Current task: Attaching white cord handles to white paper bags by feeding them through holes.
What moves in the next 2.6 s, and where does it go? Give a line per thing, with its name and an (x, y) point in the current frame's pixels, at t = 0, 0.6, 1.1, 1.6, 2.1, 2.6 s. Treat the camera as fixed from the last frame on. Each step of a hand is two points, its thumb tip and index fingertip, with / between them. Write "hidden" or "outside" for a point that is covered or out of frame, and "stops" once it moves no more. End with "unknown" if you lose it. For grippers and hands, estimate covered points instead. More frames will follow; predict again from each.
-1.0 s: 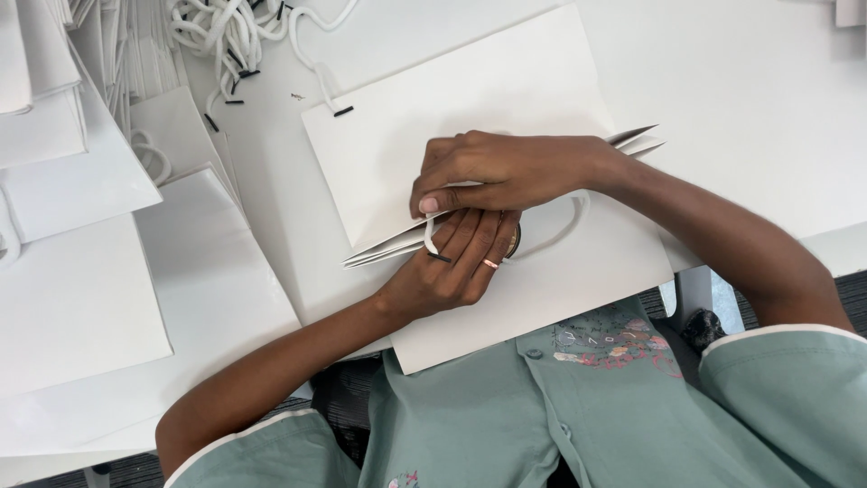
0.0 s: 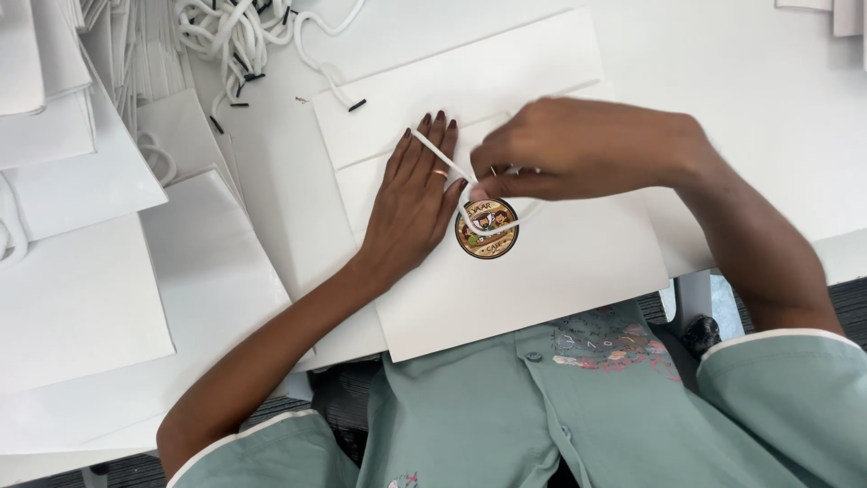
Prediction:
white paper bag with round logo: (504, 244) (499, 241) (501, 206) (513, 228) (510, 229) (506, 233)
white cord handle: (477, 197) (495, 87) (501, 47) (507, 12) (500, 53) (500, 53)
plain white paper bag: (458, 84) (458, 84) (458, 84) (458, 84) (458, 84) (522, 77)
left hand: (459, 180)/(448, 125) (450, 198)/(459, 156) (479, 189)/(468, 117) (486, 219)/(479, 146) (474, 190)/(468, 125) (350, 95)/(349, 55)
right hand: (467, 187)/(488, 181) (485, 105)/(527, 130) unknown

